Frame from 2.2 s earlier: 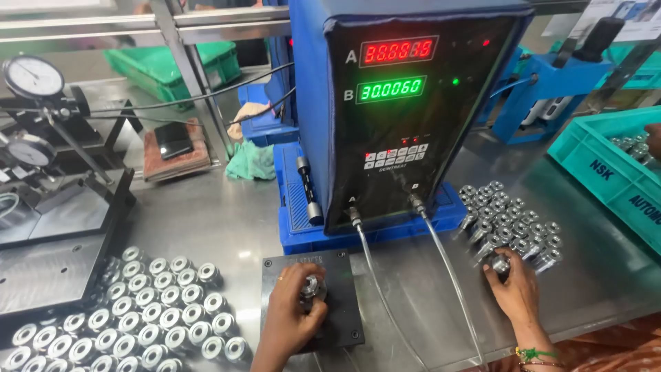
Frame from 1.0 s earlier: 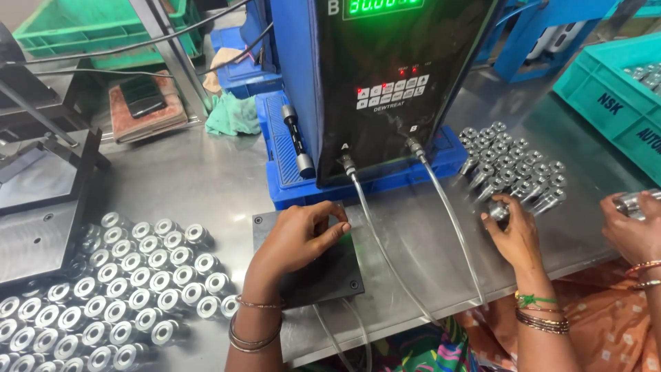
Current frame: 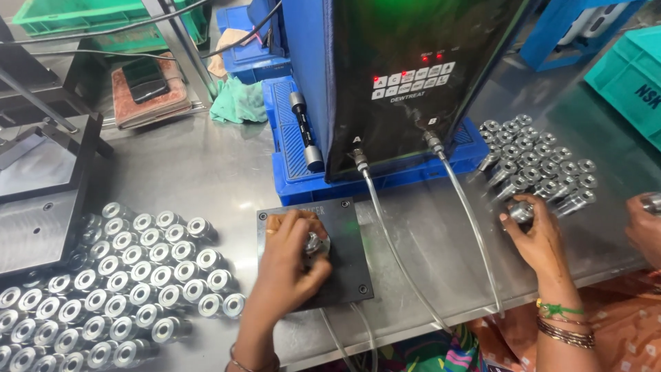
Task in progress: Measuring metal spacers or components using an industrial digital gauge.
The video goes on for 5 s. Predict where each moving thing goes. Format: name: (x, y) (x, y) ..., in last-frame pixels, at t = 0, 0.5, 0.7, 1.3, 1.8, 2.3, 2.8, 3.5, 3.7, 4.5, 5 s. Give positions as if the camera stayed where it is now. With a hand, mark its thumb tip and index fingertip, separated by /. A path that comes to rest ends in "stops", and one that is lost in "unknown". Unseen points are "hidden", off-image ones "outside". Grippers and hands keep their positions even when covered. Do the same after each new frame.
cylindrical metal spacer: (313, 245) (307, 241) (306, 237) (308, 245) (293, 245) (234, 341) (212, 341) (179, 340) stops
cylindrical metal spacer: (521, 214) (520, 209) (520, 209) (533, 210) (435, 234) (298, 242) (278, 261) (305, 246) (307, 251) (298, 252) (225, 316)
cylindrical metal spacer: hidden hidden hidden hidden hidden hidden hidden (508, 186) (510, 183) (502, 193) (521, 192)
left hand: (324, 254)/(320, 235) (329, 243)/(303, 222) (324, 244)/(303, 221) (320, 256)/(308, 227) (315, 253)/(297, 228) (251, 348)/(229, 335) (208, 326)/(189, 319) (324, 242)/(309, 224) (316, 255)/(316, 231) (316, 255)/(301, 228) (255, 313)/(228, 302)
right hand: (501, 217)/(518, 198) (503, 214)/(521, 196) (501, 214)/(520, 195) (515, 213)/(533, 191) (424, 241)/(432, 201) (293, 251)/(289, 213) (285, 274)/(266, 232) (504, 190)/(518, 166) (498, 191)/(518, 165) (489, 196)/(503, 177) (507, 187)/(525, 171)

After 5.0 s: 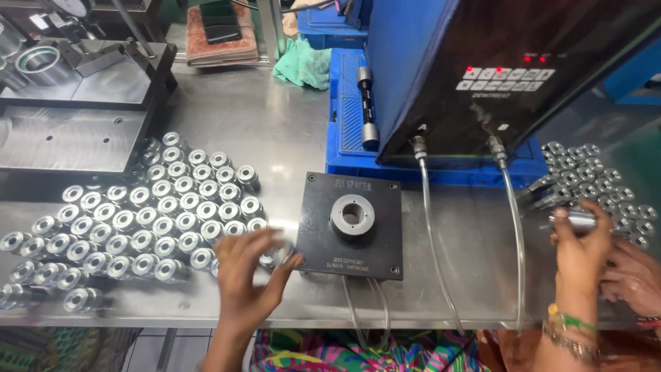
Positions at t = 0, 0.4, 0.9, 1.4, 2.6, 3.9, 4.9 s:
cylindrical metal spacer: (277, 251) (259, 271) (257, 263) stops
cylindrical metal spacer: (573, 220) (424, 202) (347, 207) (352, 202) (363, 202) (259, 188) (259, 188)
left hand: (297, 259)/(280, 241) (276, 284)/(273, 271) (272, 271)/(258, 257) (297, 252)/(278, 239) (370, 219)/(375, 188) (332, 183)/(333, 178) (359, 218)/(355, 189)
right hand: (558, 214)/(581, 202) (410, 214)/(415, 178) (338, 222)/(329, 186) (338, 228)/(339, 185) (521, 195)/(538, 180) (348, 216)/(348, 179) (542, 206)/(560, 198)

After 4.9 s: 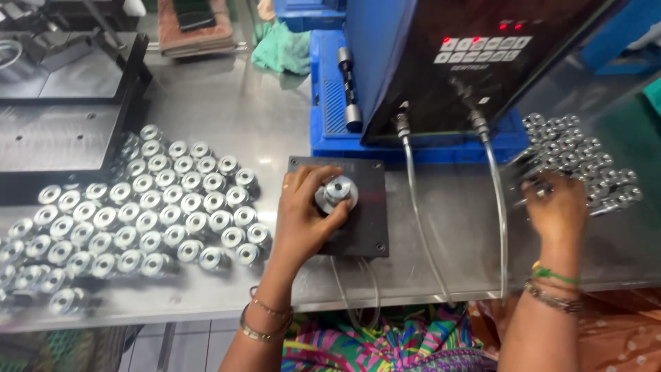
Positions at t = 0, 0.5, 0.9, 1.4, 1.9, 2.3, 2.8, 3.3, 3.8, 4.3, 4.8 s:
cylindrical metal spacer: (337, 190) (335, 190) (335, 192) (249, 121) (233, 152) stops
cylindrical metal spacer: (540, 188) (530, 198) (529, 201) (516, 194) (521, 182) (339, 187) (329, 185) (327, 186) (329, 185) (328, 189) (323, 193)
left hand: (344, 204)/(339, 175) (350, 202)/(334, 169) (344, 208)/(339, 176) (267, 132)/(254, 109) (318, 162)/(324, 160) (305, 163)/(318, 157) (291, 161)/(310, 156) (290, 162)/(311, 156) (291, 163)/(311, 159) (285, 162)/(308, 159) (282, 161)/(307, 158)
right hand: (524, 184)/(542, 175) (517, 195)/(528, 191) (518, 198)/(528, 190) (504, 195)/(518, 185) (506, 179)/(524, 162) (327, 199)/(326, 167) (319, 200)/(306, 166) (319, 201)/(305, 164) (314, 203)/(310, 172) (298, 185)/(313, 185) (307, 206)/(308, 173)

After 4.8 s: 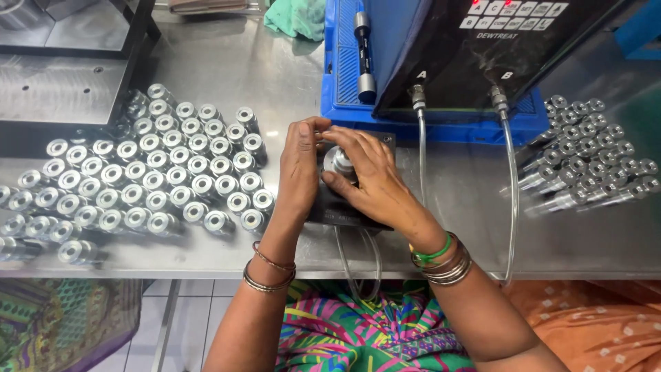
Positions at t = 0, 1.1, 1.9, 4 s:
cylindrical metal spacer: (342, 160) (358, 158) (288, 62) (258, 93)
left hand: (303, 125)/(327, 125) (375, 175)/(363, 142) (313, 75)/(295, 47) (516, 347)/(533, 329)
right hand: (325, 172)/(328, 139) (527, 175)/(535, 172) (521, 174)/(525, 173) (526, 179)/(530, 175)

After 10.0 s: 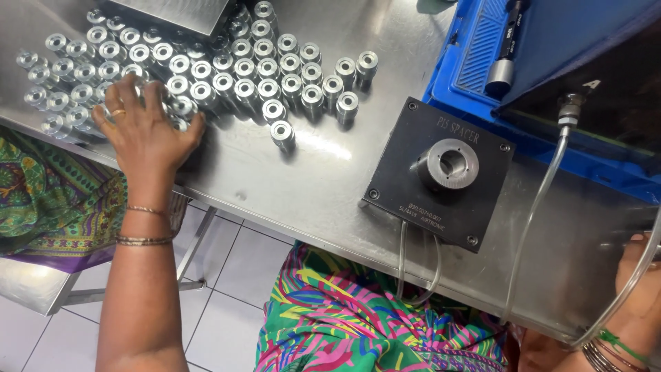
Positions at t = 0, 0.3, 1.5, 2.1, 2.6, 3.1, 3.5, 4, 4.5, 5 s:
cylindrical metal spacer: hidden (642, 240) (633, 233) (640, 238) (629, 248) (579, 199) (468, 162) (467, 165) (472, 171) (479, 181)
cluster of metal spacers: (170, 77) (169, 79) (158, 84) (156, 80) (212, 83) stops
left hand: (199, 118)/(164, 95) (309, 113)/(287, 76) (270, 122)/(265, 120) (244, 129)/(195, 84) (444, 114)/(449, 93) (441, 126)/(449, 112) (437, 128)/(443, 111) (436, 130)/(443, 114) (436, 131)/(444, 116) (494, 197)/(494, 163)

